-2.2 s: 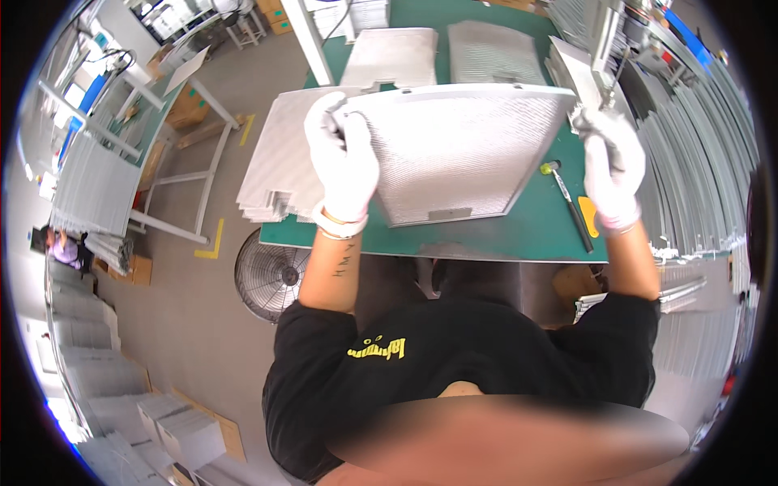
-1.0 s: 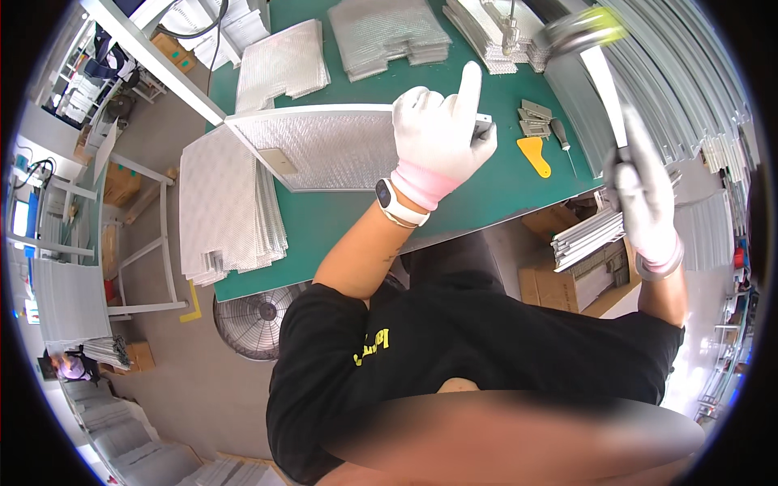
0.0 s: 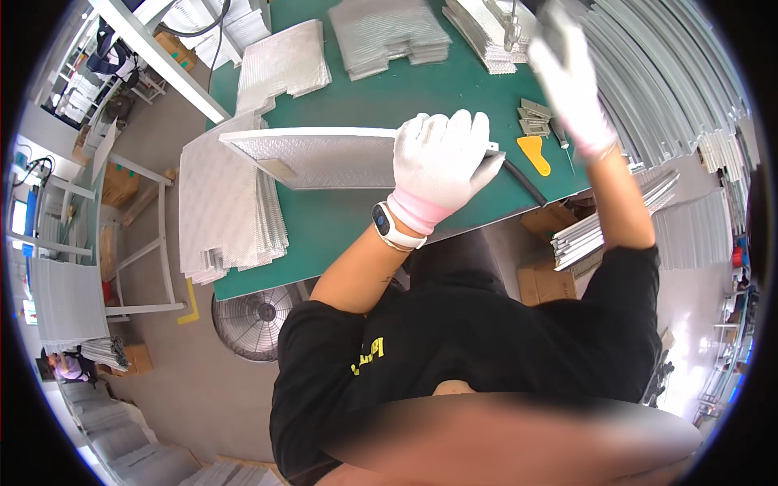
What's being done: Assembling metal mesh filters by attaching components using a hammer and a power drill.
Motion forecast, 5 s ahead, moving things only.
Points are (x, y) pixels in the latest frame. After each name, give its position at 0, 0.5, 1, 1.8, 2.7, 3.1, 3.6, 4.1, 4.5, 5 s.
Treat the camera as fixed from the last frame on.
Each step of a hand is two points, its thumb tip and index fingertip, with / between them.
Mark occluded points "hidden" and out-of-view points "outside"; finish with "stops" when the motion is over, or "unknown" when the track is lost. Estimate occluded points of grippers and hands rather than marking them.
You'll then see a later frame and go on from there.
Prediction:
framed metal mesh filter: (353, 158) (349, 144) (351, 142) (353, 139) (336, 145) (348, 159) (384, 204) (493, 259) (498, 273) (506, 270)
power drill with gray screw feeder: (513, 18) (484, 22) (482, 21) (469, 23) (459, 34) (485, 23) (490, 44) (511, 73) (517, 124) (502, 147)
left hand: (488, 152)/(479, 123) (487, 122)/(474, 126) (489, 120)/(479, 122) (491, 126)/(492, 114) (484, 128)/(486, 116) (484, 171)/(472, 172) (386, 285)/(386, 271) (467, 233)/(451, 223) (476, 262)/(478, 232) (488, 258)/(487, 235)

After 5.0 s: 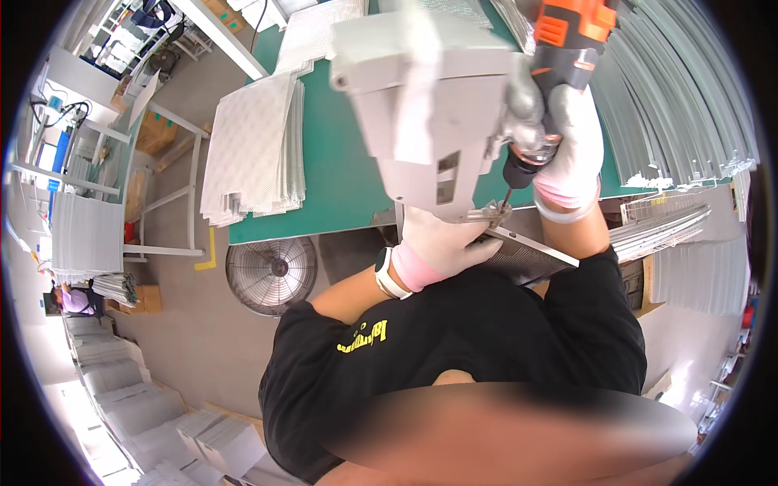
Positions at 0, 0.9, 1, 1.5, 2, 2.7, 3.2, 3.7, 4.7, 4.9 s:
framed metal mesh filter: (508, 255) (513, 257) (514, 258) (513, 259) (505, 253) (507, 256) (508, 261) (516, 266) (475, 225) (490, 224)
power drill with gray screw feeder: (486, 103) (480, 112) (481, 123) (475, 134) (525, 96) (537, 100) (490, 116) (519, 141) outside outside
left hand: (492, 240)/(493, 215) (494, 240)/(499, 210) (494, 241)/(499, 212) (495, 246)/(500, 214) (487, 237)/(490, 205) (489, 237)/(493, 205) (488, 245)/(493, 211) (489, 251)/(486, 220) (465, 190)/(456, 137) (459, 206)/(457, 174)
right hand: (562, 89)/(522, 75) (549, 53)/(503, 32) (543, 66)/(473, 36) (535, 73)/(460, 62) (597, 7)/(548, 10) (644, 54)/outside (595, 7)/outside (533, 89)/(487, 76) (539, 123)/(521, 30) (548, 235)/(524, 164)

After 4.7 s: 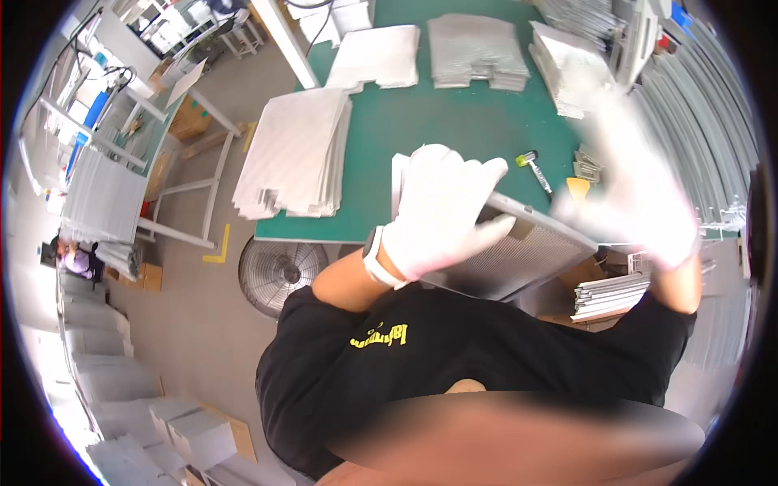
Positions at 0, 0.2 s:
left hand: (500, 217)/(503, 169) (492, 231)/(499, 201)
right hand: (575, 168)/(574, 89) (564, 270)/(554, 203)

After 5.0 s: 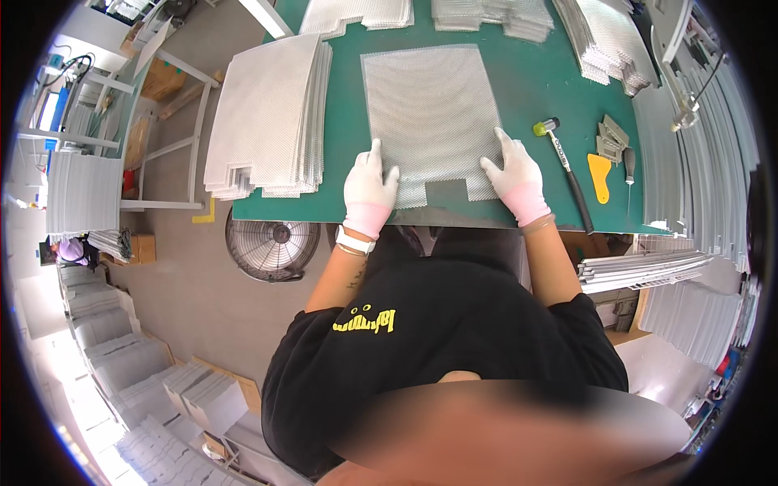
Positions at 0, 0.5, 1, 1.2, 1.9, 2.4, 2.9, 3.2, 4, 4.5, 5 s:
corrugated notched mesh sheet: (491, 15) (491, 15) (491, 15) outside outside outside outside outside (433, 115) (432, 123) (432, 124)
left hand: (395, 169)/(375, 140) (394, 169)/(382, 137) (405, 171)/(386, 136) (390, 183)/(366, 143) (395, 188)/(375, 151) (399, 62)/(379, 33) outside outside (406, 176)/(376, 137) (407, 180)/(379, 144) (408, 178)/(381, 143)
right hand: (485, 160)/(499, 128) (493, 151)/(503, 128) (515, 11)/(527, 4) (523, 6)/outside outside outside outside outside (493, 161)/(502, 127) (484, 166)/(494, 136) (487, 167)/(496, 139)

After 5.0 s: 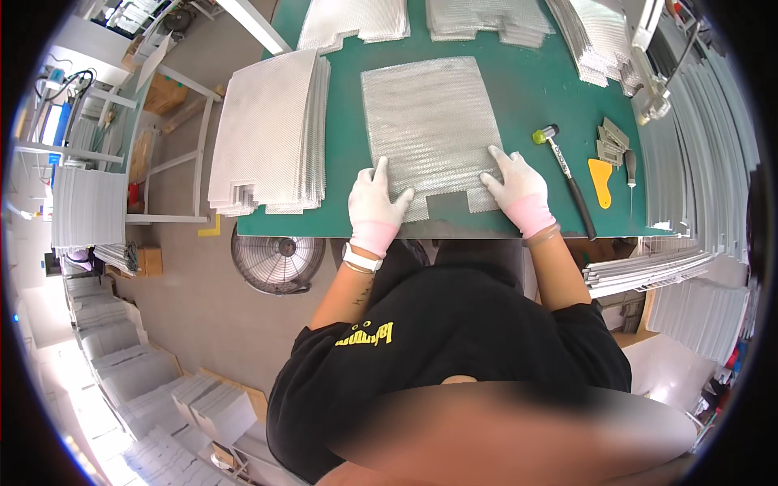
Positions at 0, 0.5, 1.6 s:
flat notched mesh sheet: (355, 19) (355, 19) outside
left hand: (410, 191)/(382, 157) (413, 191)/(390, 154) (408, 175)/(388, 157)
right hand: (487, 177)/(496, 148) (395, 45)/(399, 38) outside

